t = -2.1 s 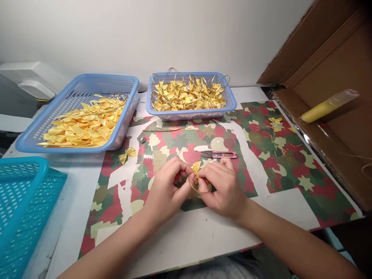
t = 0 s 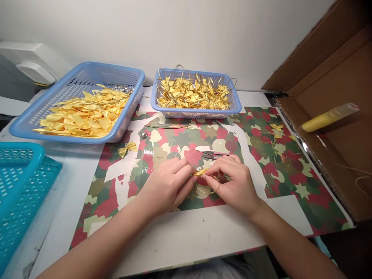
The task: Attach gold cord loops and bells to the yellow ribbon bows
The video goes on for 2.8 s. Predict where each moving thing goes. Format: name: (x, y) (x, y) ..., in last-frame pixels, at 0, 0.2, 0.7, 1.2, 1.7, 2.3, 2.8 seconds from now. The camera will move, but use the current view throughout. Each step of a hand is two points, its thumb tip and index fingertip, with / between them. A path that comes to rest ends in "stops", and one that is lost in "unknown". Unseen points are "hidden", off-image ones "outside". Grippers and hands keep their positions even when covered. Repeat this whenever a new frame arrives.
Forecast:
yellow ribbon bow with gold cord loop: (200, 174) (200, 175) (200, 174) (200, 176) (199, 181) (201, 179) (199, 174)
right hand: (205, 172)/(210, 181) (203, 176)/(209, 181) (205, 179)/(209, 186) (206, 180)/(209, 184) (206, 180)/(214, 191) (209, 180)/(218, 191) (206, 177)/(212, 191)

